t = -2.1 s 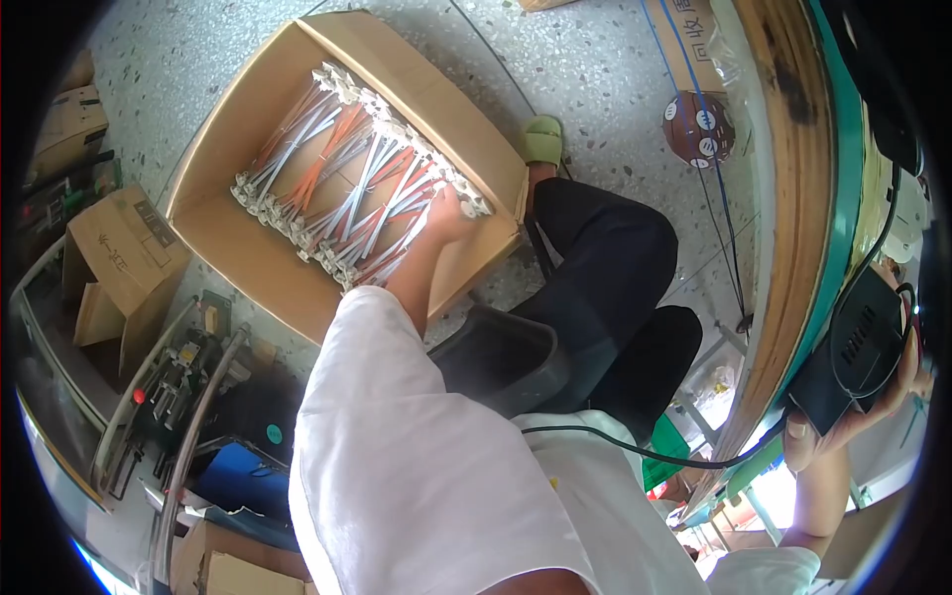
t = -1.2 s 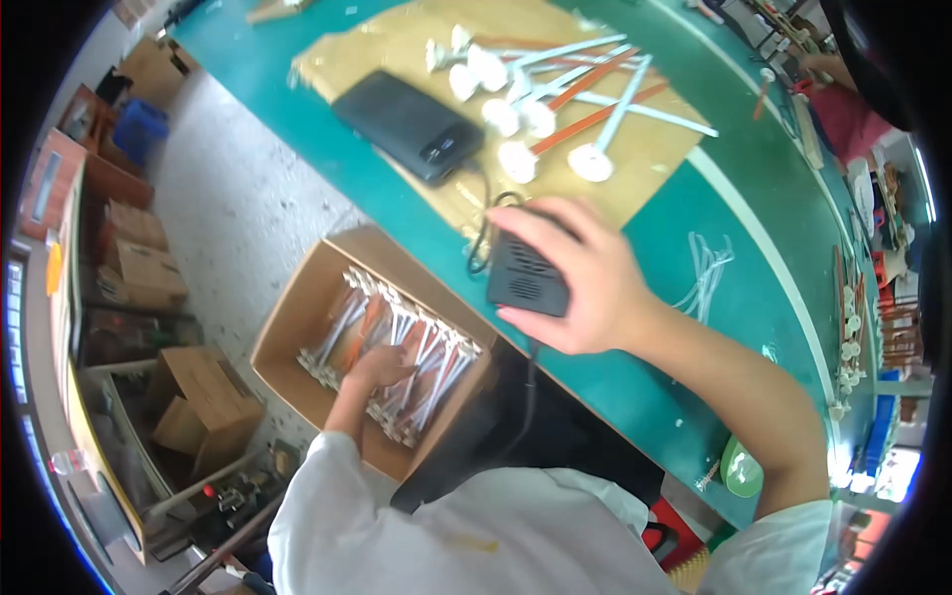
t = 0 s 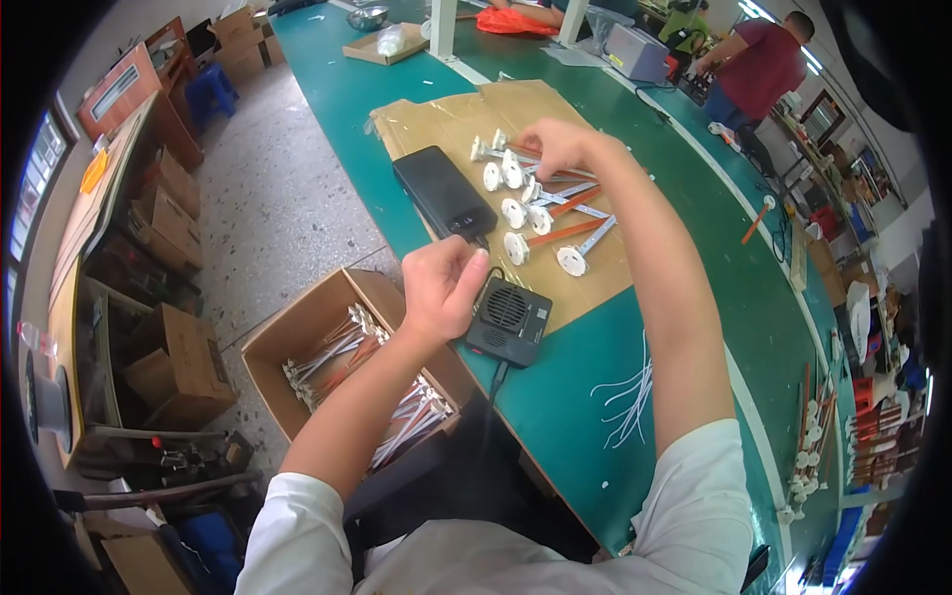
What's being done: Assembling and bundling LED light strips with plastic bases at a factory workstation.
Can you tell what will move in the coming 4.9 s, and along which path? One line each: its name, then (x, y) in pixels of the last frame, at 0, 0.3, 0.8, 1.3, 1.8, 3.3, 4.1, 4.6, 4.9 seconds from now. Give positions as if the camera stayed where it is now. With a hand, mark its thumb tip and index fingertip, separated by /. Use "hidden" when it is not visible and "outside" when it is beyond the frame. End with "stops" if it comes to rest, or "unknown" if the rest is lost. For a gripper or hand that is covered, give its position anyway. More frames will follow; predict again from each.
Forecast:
bundle of LED strips with white bases: (547, 201) (550, 195) (556, 161) (586, 90) (602, 136) (578, 208) (659, 194) (795, 356) (823, 387)
left hand: (483, 253)/(463, 273) (495, 255)/(466, 275) (488, 250)/(464, 272) (492, 244)/(470, 268) (481, 237)/(459, 268) (484, 248)/(468, 264) (471, 222)/(459, 243) (844, 353)/(845, 304) (854, 384)/(857, 347)
right hand: (544, 176)/(518, 150) (549, 185)/(518, 153) (542, 165)/(525, 156) (567, 92)/(565, 70) (587, 158)/(578, 141) (585, 241)/(566, 202) (623, 197)/(625, 193) (746, 363)/(756, 361) (771, 401)/(780, 396)

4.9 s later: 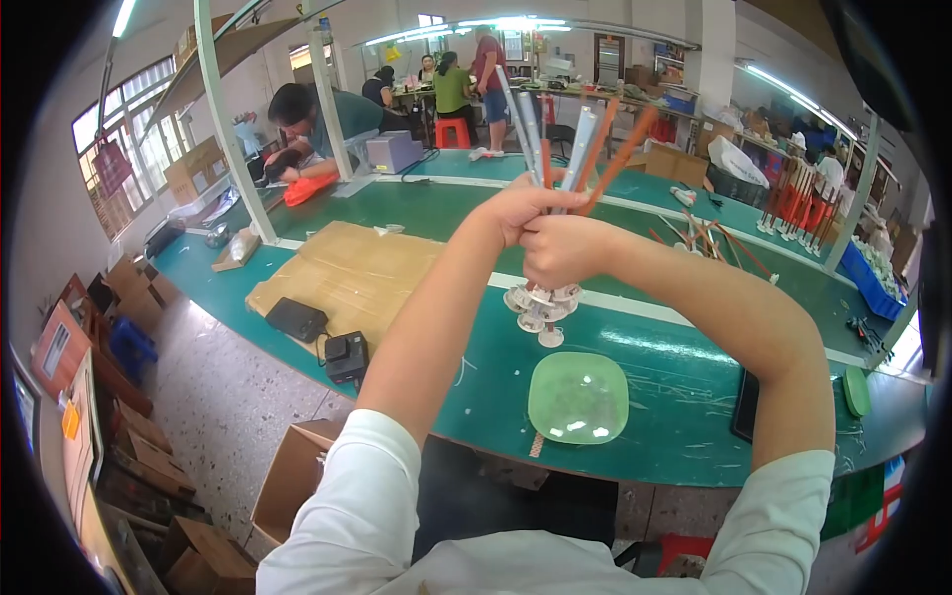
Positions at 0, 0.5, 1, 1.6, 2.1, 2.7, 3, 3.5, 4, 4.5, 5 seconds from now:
bundle of LED strips with white bases: (553, 223) (530, 221) (539, 226) (551, 216) (556, 227) (564, 236) (578, 244) (565, 234) (600, 237) (615, 245) (618, 244)
left hand: (579, 193)/(578, 175) (556, 185)/(552, 191) (565, 194)/(556, 185) (583, 179)/(570, 184) (591, 183)/(579, 178) (598, 155)/(586, 154) (606, 180)/(588, 160) (593, 173)/(590, 181) (646, 208)/(623, 171) (620, 285)/(611, 269) (625, 242)/(624, 259)
right hand: (552, 271)/(552, 262) (563, 258)/(549, 256) (513, 151)/(556, 98) (517, 118)/(529, 112) (493, 148)/(504, 128) (487, 147)/(509, 143) (505, 172)/(518, 160) (580, 158)/(592, 128) (590, 216)/(585, 214) (608, 196)/(612, 216) (617, 200)/(607, 222)

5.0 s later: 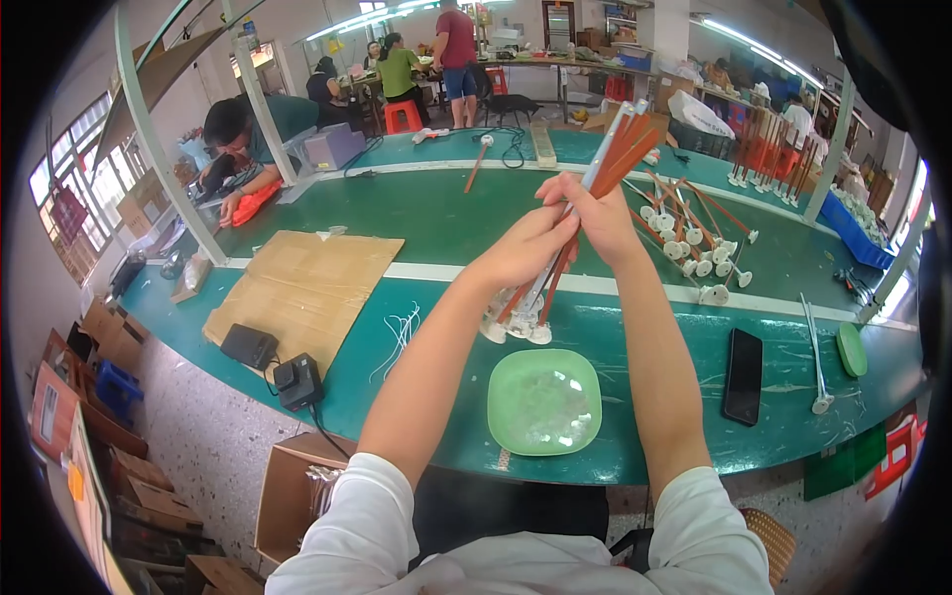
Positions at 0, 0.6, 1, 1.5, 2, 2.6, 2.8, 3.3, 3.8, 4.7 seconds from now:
bundle of LED strips with white bases: (568, 223) (579, 222) (355, 248) (285, 267) (301, 242) (488, 186) (498, 191) (518, 179) (506, 170) (470, 168)
white twist tie: hidden hidden hidden hidden hidden (561, 154) (493, 178) (500, 205) (527, 163) (488, 177)
left hand: (576, 219)/(578, 238) (589, 215)/(584, 219) (291, 143)/(319, 163) (164, 235)/(186, 230) (225, 158)/(266, 161) (483, 172)/(524, 148) (498, 181)/(538, 155) (519, 194)/(524, 171) (512, 172)/(519, 156) (457, 152)/(482, 177)
right hand: (561, 173)/(553, 199) (579, 171)/(567, 189) (486, 245)/(482, 235) (430, 303)/(430, 305) (449, 242)/(452, 241) (601, 157)/(583, 144) (576, 173)/(561, 159) (526, 208)/(493, 177) (544, 158)/(530, 157) (521, 165)/(528, 165)

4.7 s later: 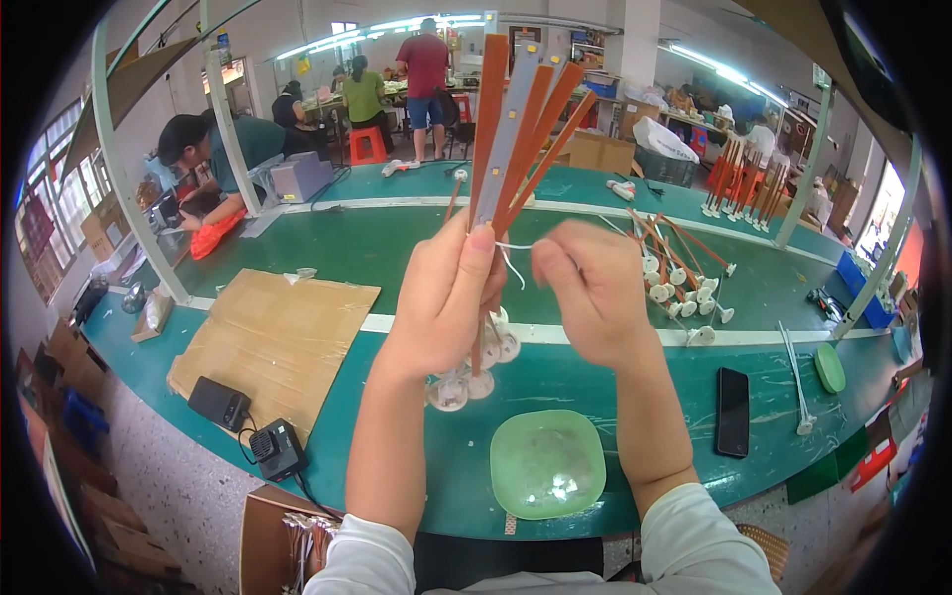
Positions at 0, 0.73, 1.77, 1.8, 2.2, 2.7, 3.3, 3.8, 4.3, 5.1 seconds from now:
bundle of LED strips with white bases: (488, 238) (503, 244) (477, 242) (479, 242) (495, 243) (490, 240) (471, 227) (487, 237) stops
white twist tie: (509, 250) (524, 266) (500, 257) (500, 259) (517, 267) (517, 257) (493, 247) (515, 270) (503, 249) (507, 260)
left hand: (476, 220)/(499, 247) (503, 234)/(525, 263) (480, 230)/(494, 258) (480, 230)/(493, 258) (500, 235)/(506, 267) (498, 234)/(495, 247) (475, 218)/(482, 240) (496, 229)/(499, 241) (481, 221)/(491, 240) (493, 228)/(498, 230)
right hand: (551, 240)/(553, 236) (524, 276)/(528, 252) (533, 252)/(539, 240) (531, 256)/(536, 242) (525, 273)/(525, 253) (514, 247)/(503, 267) (514, 247)/(514, 225) (515, 249)/(508, 257) (526, 245)/(530, 224) (519, 243)/(512, 248)

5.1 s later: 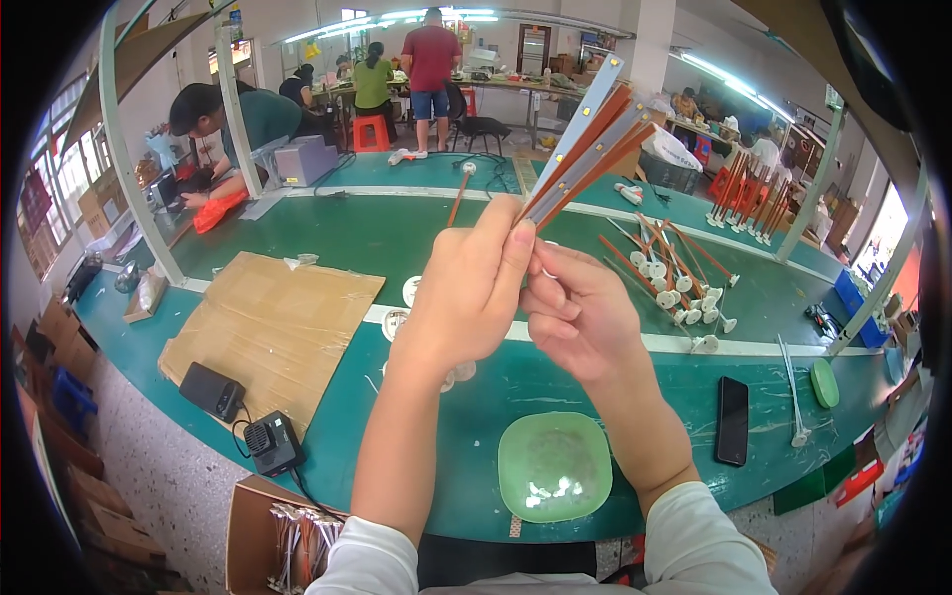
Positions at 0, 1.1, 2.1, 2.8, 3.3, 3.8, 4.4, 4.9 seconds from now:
black vented device with cable: (272, 443) (272, 443) (267, 463) (298, 414) hidden hidden hidden (307, 397)
bundle of LED strips with white bases: (521, 226) (511, 239) (186, 529) (344, 572) (366, 577) (373, 579) (367, 579) (364, 574)
left hand: (528, 222)/(529, 225) (516, 225)/(543, 206) (81, 411)/(98, 407) (342, 558)/(345, 560) (366, 571)/(369, 572) (371, 572)/(370, 575) (358, 586)/(355, 594) outside
right hand: (549, 239)/(541, 244) (549, 250)/(538, 267) (299, 466)/(246, 405) (318, 428)/(300, 352) unknown

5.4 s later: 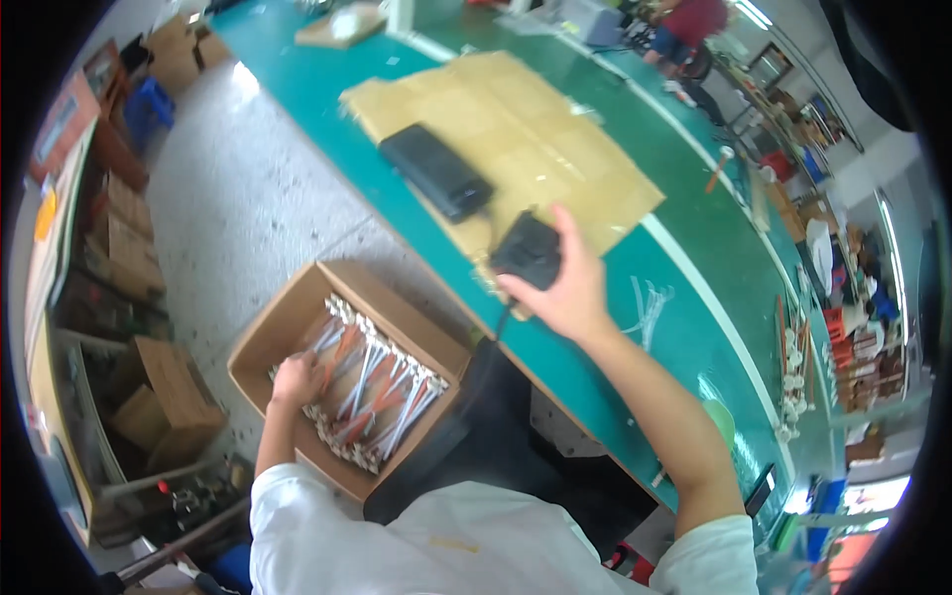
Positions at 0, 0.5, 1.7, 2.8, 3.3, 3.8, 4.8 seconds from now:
black vented device with cable: (528, 253) (539, 271) stops
bundle of LED strips with white bases: (791, 372) (791, 372) (777, 345) (783, 348) (780, 352) (778, 346) (779, 340)
left hand: (321, 369)/(314, 365) (532, 334)/(531, 333) (741, 342)/(731, 345) (744, 344)/(734, 344) stops
right hand: (508, 281)/(557, 206) (660, 309)/(670, 284) (798, 315)/(792, 333) (776, 350)/(780, 352) (764, 360)/(769, 356) (765, 351)/(771, 346) (775, 335)/(776, 335)

